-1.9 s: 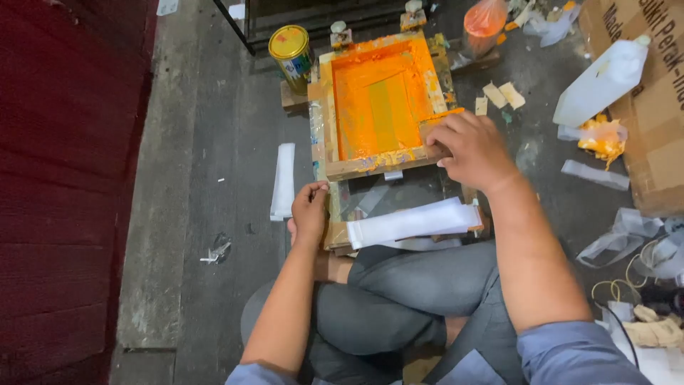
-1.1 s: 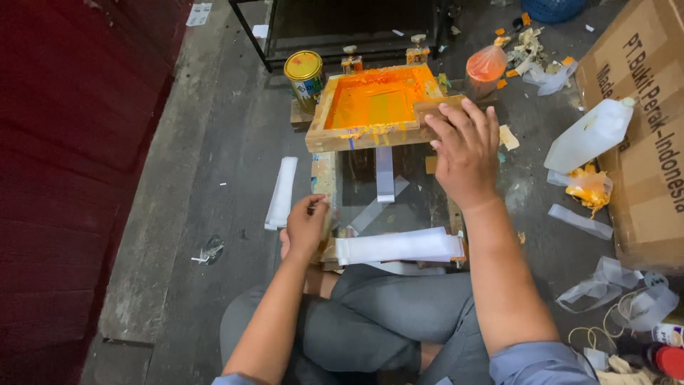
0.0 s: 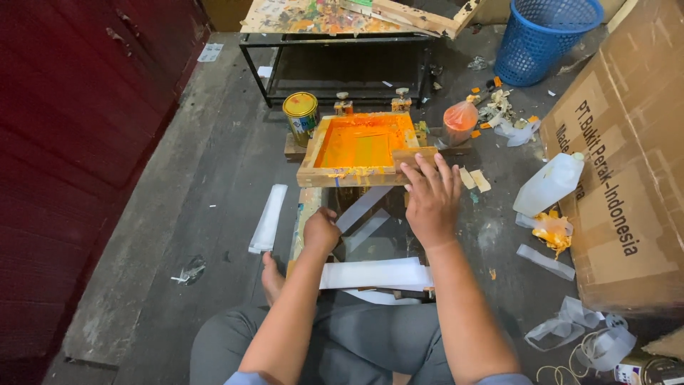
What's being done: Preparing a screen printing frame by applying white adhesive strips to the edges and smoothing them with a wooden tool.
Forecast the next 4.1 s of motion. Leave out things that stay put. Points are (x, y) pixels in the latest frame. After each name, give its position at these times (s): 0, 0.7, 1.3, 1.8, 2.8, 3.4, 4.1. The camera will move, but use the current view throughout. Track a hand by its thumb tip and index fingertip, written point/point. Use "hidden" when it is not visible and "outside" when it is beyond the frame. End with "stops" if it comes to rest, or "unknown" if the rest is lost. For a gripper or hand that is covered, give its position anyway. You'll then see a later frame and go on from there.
wooden screen printing frame with orange ink: (363, 147) (361, 150) (361, 162) (364, 172) stops
wooden squeegee: (414, 157) (412, 162) (406, 191) (404, 209) (420, 208) stops
translucent white strip: (362, 207) (357, 230) (346, 262) (332, 234) (353, 207) (374, 225) (386, 232)
left hand: (333, 225)/(332, 220) (335, 256)/(333, 248) (309, 277)/(314, 264) (312, 254)/(310, 244) (341, 240)/(335, 233) (341, 275)/(338, 267) (336, 277)/(336, 266)
right hand: (409, 184)/(401, 166) (406, 189)/(399, 170) (406, 213)/(396, 178) (403, 232)/(383, 191) (347, 229)/(348, 229) (370, 206)/(367, 203) (392, 191)/(392, 186)

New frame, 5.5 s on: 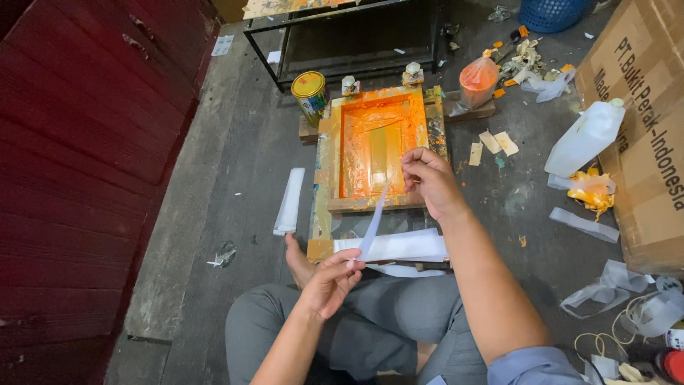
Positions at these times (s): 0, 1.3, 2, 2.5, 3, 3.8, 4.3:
translucent white strip: (375, 219) (359, 190) (359, 196) (369, 203) (340, 222) (284, 196) (283, 198)
left hand: (349, 265)/(357, 252) (347, 240)/(338, 241) (346, 248)/(338, 245) (350, 253)/(341, 250) (318, 261)/(315, 251) (284, 229)/(287, 220) (281, 228)/(285, 216)
right hand: (408, 166)/(404, 162) (360, 210)/(358, 191) (370, 196)/(373, 178) (388, 174)/(390, 175) (364, 199)/(365, 194) (284, 175)/(285, 171) (284, 188)/(301, 171)

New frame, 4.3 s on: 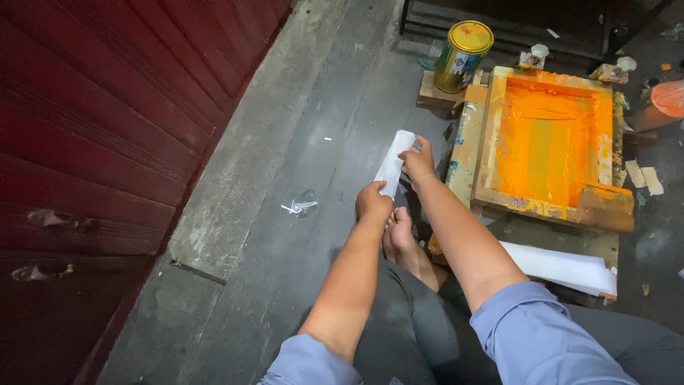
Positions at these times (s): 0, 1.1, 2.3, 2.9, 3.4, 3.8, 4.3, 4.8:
translucent white strip: (393, 164) (401, 165) (447, 170) stops
left hand: (380, 197)/(385, 183) (386, 193)/(381, 184) (522, 267)/(521, 240) (508, 266)/(509, 236) (503, 272)/(513, 237) (499, 262)/(511, 236) (513, 265)/(512, 237) (510, 264)/(510, 236)
right hand: (398, 153)/(418, 138) (408, 175)/(413, 151) (578, 272)/(572, 250) (567, 287)/(556, 246) (558, 281)/(546, 249) (559, 277)/(545, 251) (566, 276)/(563, 256) (566, 275)/(567, 256)

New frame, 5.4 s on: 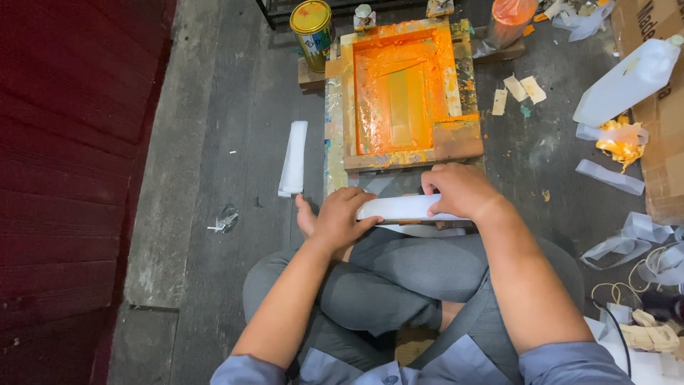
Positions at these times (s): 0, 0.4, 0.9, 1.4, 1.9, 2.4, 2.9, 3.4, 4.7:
translucent white strip: hidden (417, 208) (417, 199) (400, 142) (377, 147) (385, 151) (412, 162) stops
left hand: (379, 219)/(375, 197) (379, 218)/(375, 197) (371, 206)/(374, 203) (369, 190)/(371, 182) (371, 197)/(369, 188) (377, 203)/(373, 196) (389, 212)/(386, 201) (386, 210)/(380, 209) (388, 210)/(386, 197)
right hand: (432, 212)/(432, 198) (430, 205)/(436, 202) (432, 189)/(431, 183) (416, 151)/(417, 133) (380, 196)/(386, 148) (389, 178)/(396, 137) (426, 141)/(435, 118) (430, 133)/(434, 132) (438, 130)/(434, 130)

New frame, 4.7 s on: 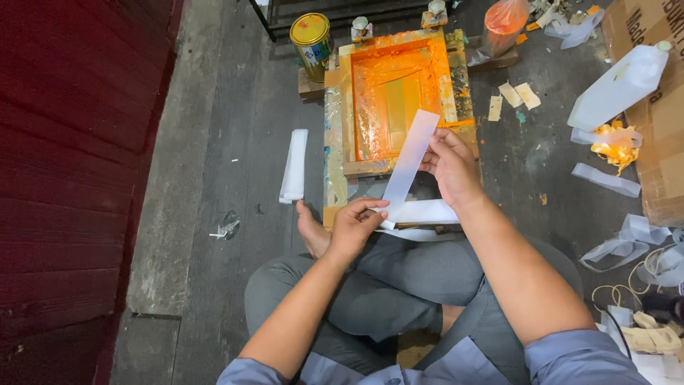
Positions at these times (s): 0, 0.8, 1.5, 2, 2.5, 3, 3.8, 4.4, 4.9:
wooden screen printing frame with orange ink: (398, 102) (398, 102) (398, 102) (398, 102) (398, 102) (397, 103) (392, 65) stops
wooden squeegee: (464, 136) (464, 136) (464, 136) (464, 136) (464, 136) (438, 149) (430, 62) (461, 32) (484, 39)
translucent white strip: (409, 164) (386, 146) (384, 160) (408, 163) (408, 160) (394, 161) (404, 164) (391, 149) (402, 136)
left hand: (387, 215)/(385, 202) (376, 206)/(371, 189) (375, 206)/(372, 192) (384, 213)/(386, 200) (382, 211)/(389, 203) (381, 213)/(388, 204) (379, 222)/(386, 208) (382, 195)/(386, 179) (401, 172)/(391, 155)
right hand: (434, 136)/(430, 136) (383, 188)/(385, 165) (389, 183)/(392, 159) (427, 144)/(432, 130) (434, 150)/(429, 125) (432, 171)/(429, 141) (438, 88)/(443, 66) (432, 89)/(440, 83) (438, 89)/(440, 84)

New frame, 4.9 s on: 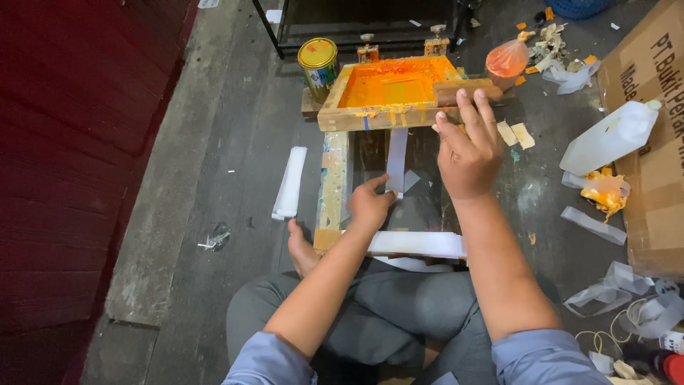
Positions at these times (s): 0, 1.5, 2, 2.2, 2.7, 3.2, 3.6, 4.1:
wooden screen printing frame with orange ink: (393, 93) (396, 92) (393, 102) (390, 112) (397, 130) (390, 133) stops
wooden squeegee: (466, 92) (476, 89) (454, 108) (438, 135) (426, 173) (400, 137) (365, 112) (368, 178)
translucent white strip: (397, 161) (393, 175) (393, 175) (393, 175) hidden hidden hidden hidden
left hand: (395, 196)/(386, 178) (390, 206)/(382, 184) (315, 211)/(315, 207) (316, 202)/(316, 203) (330, 203)/(326, 209) stops
right hand: (435, 120)/(437, 115) (437, 120)/(441, 116) (432, 144)/(440, 118) (433, 166)/(435, 129) (430, 200)/(426, 170) (427, 145)/(416, 138) (391, 117)/(379, 114) (394, 181)/(390, 178)

